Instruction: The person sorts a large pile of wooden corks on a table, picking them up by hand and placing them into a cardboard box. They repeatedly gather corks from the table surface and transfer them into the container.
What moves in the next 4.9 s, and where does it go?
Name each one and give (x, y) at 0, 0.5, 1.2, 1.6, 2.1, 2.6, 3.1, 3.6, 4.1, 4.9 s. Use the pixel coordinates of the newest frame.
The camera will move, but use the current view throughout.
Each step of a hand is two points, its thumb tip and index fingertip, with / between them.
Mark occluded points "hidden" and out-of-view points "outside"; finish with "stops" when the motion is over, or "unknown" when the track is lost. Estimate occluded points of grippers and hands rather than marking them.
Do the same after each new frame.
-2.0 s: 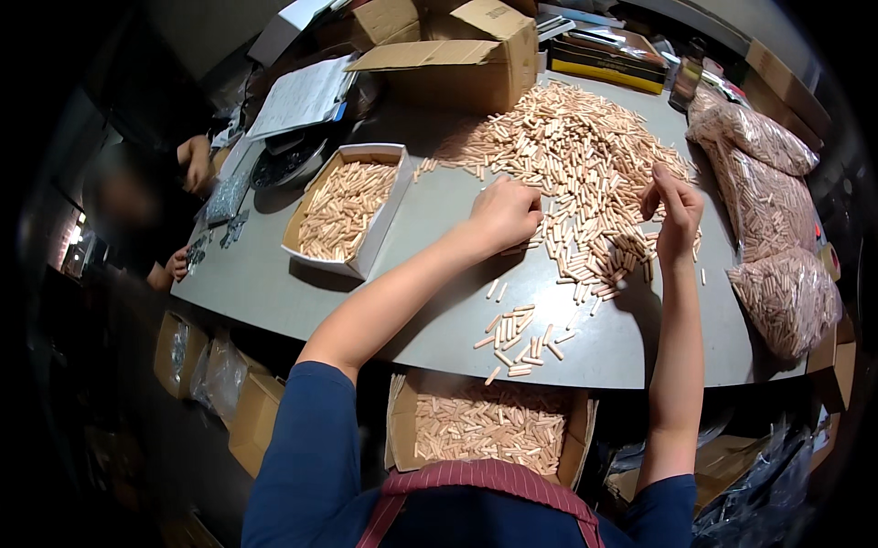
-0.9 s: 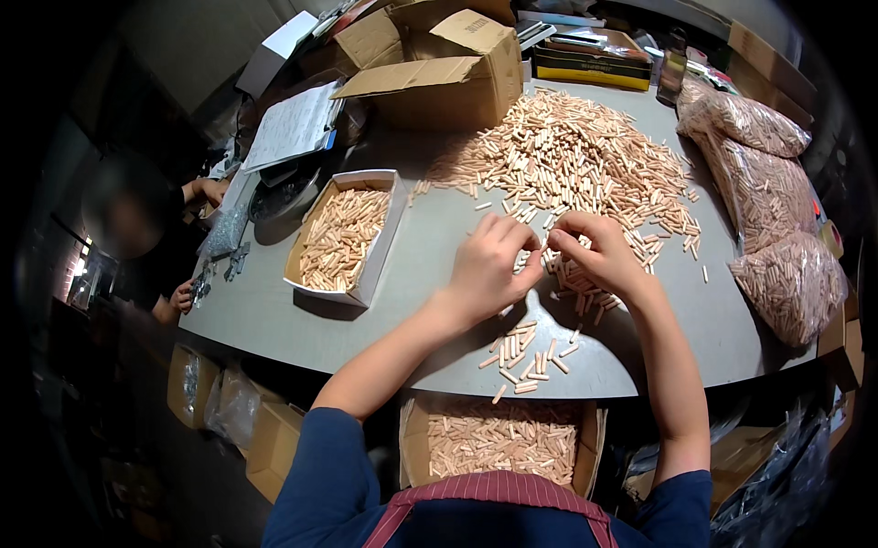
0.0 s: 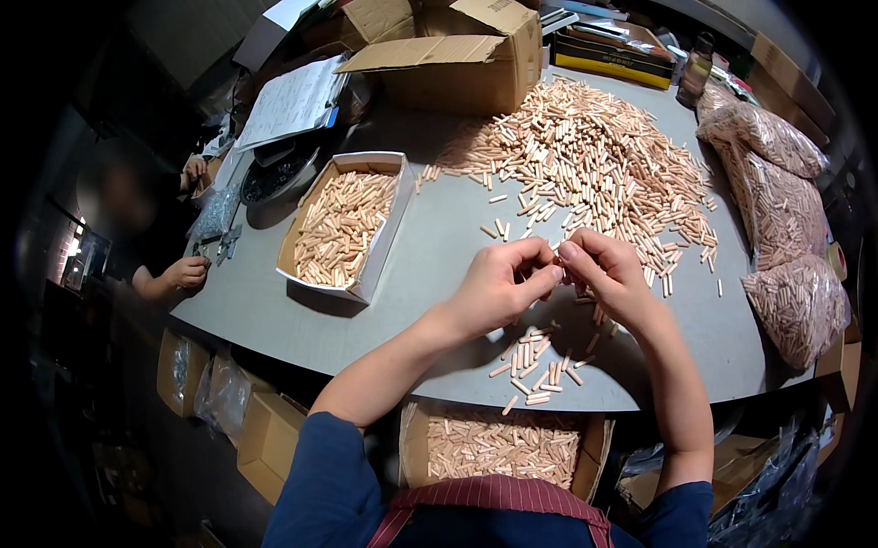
small bunch of wooden corks: (535, 369) (535, 369) (535, 369) (538, 367) (509, 438) hidden hidden hidden hidden hidden
left hand: (559, 275)/(552, 280) (559, 273)/(556, 287) (513, 209)/(533, 213) (570, 315)/(588, 300) (530, 429)/(550, 433) (636, 380)/(649, 320) (570, 290)/(574, 283) (376, 215)/(372, 207) (604, 267)/(616, 254) (391, 217)/(391, 198)
right hand: (564, 251)/(565, 269) (572, 248)/(567, 276) (646, 180)/(630, 191) (653, 176)/(636, 184) (664, 174)/(647, 182) (684, 175)/(671, 175) (664, 179)/(656, 177) (666, 180)/(663, 172) (662, 187)/(658, 175) (660, 188)/(654, 177)

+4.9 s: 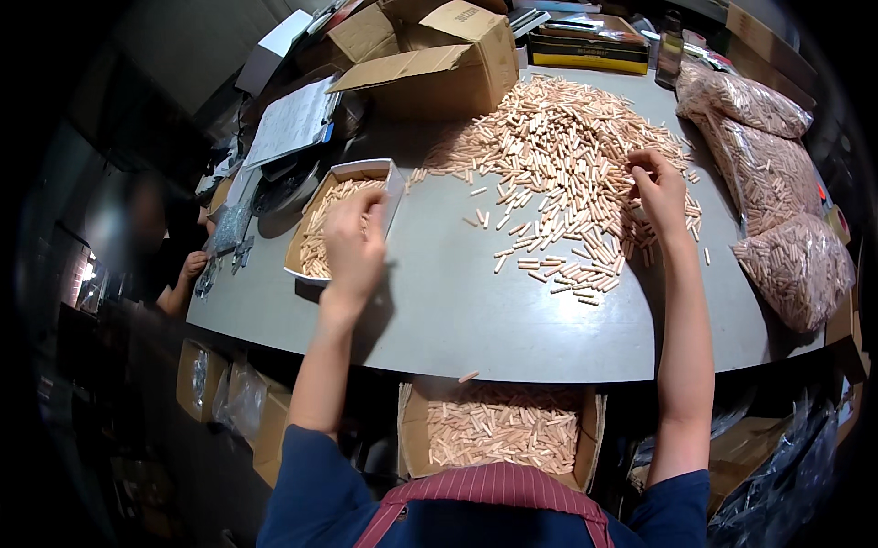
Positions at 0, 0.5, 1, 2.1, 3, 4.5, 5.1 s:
small bunch of wooden corks: (569, 274) (569, 274) (569, 274) (557, 283) (554, 292) stops
left hand: (380, 214)/(379, 197) (571, 262)/(578, 247) (374, 190)/(371, 180) (575, 328)/(569, 255) (571, 264)/(572, 261) (472, 317)/(476, 279) (559, 303)/(558, 292)

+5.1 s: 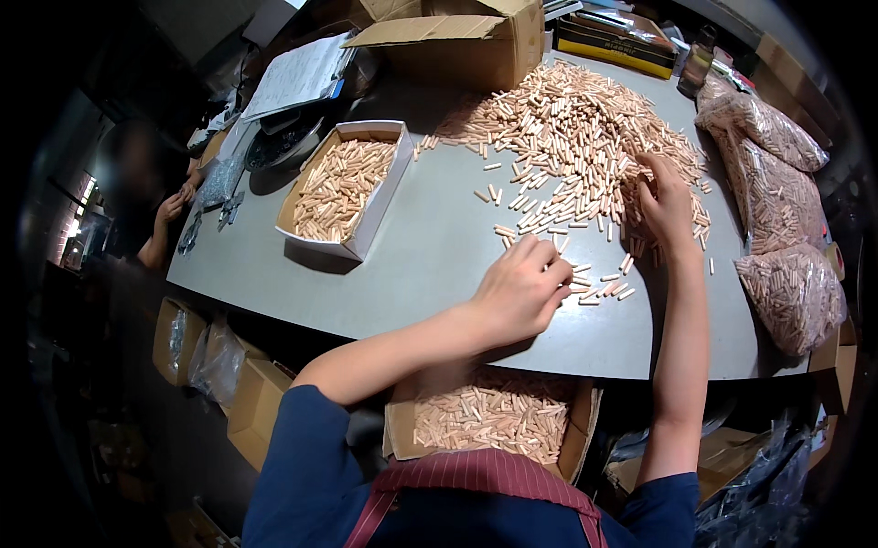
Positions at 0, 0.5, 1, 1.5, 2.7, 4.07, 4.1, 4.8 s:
small bunch of wooden corks: (549, 278) (549, 278) (549, 278) (530, 280) (530, 281) (485, 388) (484, 398) hidden
left hand: (564, 291)/(564, 280) (421, 182)/(419, 183) (464, 252)/(477, 212) (481, 302)/(501, 258) (488, 291)/(518, 263) (470, 378)/(504, 359) (464, 373)/(499, 362) (544, 271)/(562, 220)

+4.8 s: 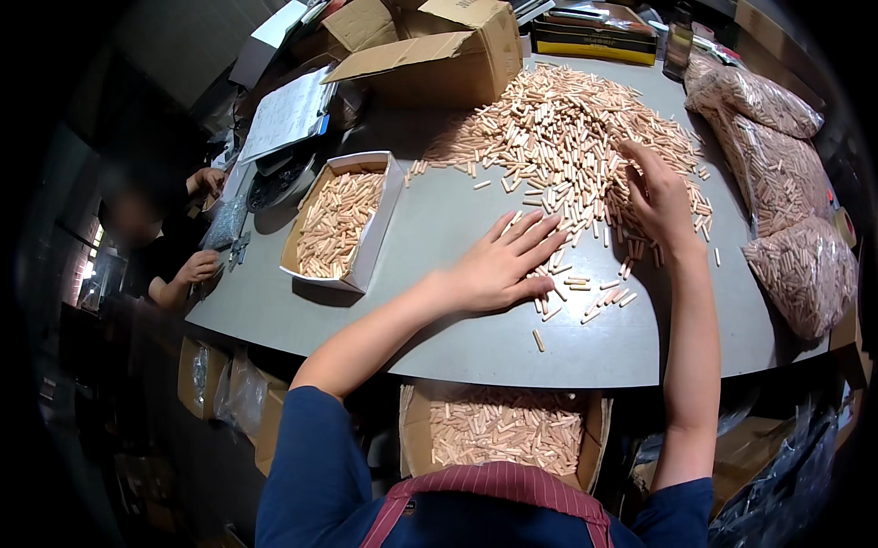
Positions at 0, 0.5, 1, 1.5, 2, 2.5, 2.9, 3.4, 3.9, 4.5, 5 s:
small bunch of wooden corks: (546, 267) (520, 311) (523, 318) (534, 308) (533, 314) (524, 318) (524, 318) (524, 318) (524, 318) (524, 318) (519, 332)
left hand: (545, 284)/(559, 230) (511, 362)/(539, 301) (432, 302)/(435, 264) (547, 310)/(556, 261) (542, 310)/(565, 269) (492, 251)/(496, 243) (493, 258)/(504, 242) (500, 262)/(506, 253) (500, 258)/(501, 250) (342, 203)/(348, 187) (512, 349)/(540, 302)

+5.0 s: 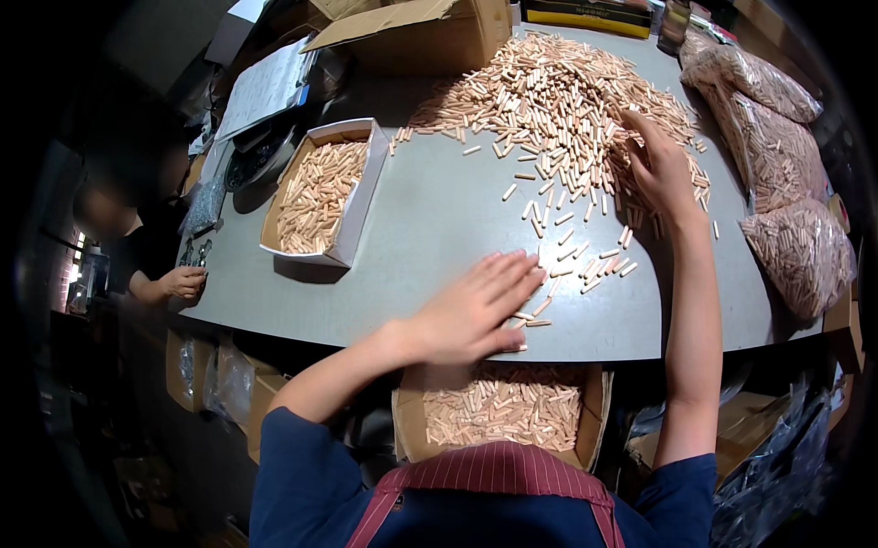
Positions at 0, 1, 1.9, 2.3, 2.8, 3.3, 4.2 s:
small bunch of wooden corks: (583, 240) (587, 229) (503, 288) (488, 304) (493, 329) (499, 334) (499, 334)
left hand: (508, 322)/(537, 272) (624, 277)/(634, 223) (495, 327)/(520, 277) (474, 235)/(489, 205) (425, 289)/(479, 277) (434, 293)/(409, 246) (526, 316)/(527, 310)
right hand: (632, 145)/(624, 115) (640, 140)/(640, 114) (636, 147)/(630, 121) (636, 144)/(632, 118) (635, 144)/(627, 120) (634, 146)/(627, 122) (631, 150)/(623, 138)

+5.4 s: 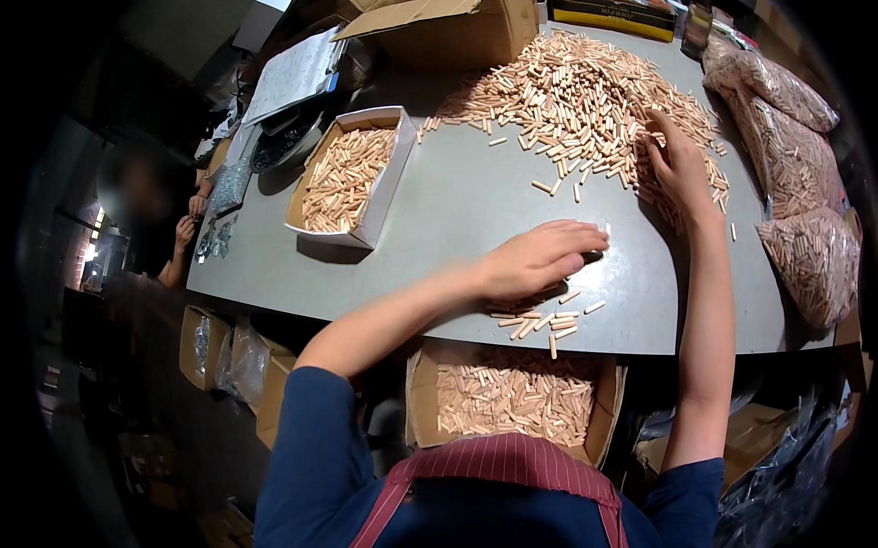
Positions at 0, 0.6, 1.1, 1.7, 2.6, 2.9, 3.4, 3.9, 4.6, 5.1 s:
large pile of wooden corks: (587, 101) (587, 101) (587, 101) (587, 101) (587, 101) (587, 101) (587, 101) (592, 102) (584, 112) (579, 126)
left hand: (581, 266)/(602, 242) (594, 316)/(601, 336) (565, 210)/(604, 248) (591, 253)/(614, 277) (514, 173)/(499, 144) (542, 148)/(535, 143) (358, 128)/(347, 106) (484, 106)/(448, 92) (537, 164)/(543, 130) (483, 115)/(487, 112)
right hand: (653, 140)/(652, 111) (651, 151)/(642, 136) (648, 148)/(642, 136) (650, 152)/(643, 138) (674, 128)/(681, 108) (671, 139)/(671, 112) (669, 137)/(666, 115) (661, 127)/(679, 100) (645, 135)/(651, 108) (641, 132)/(644, 111)

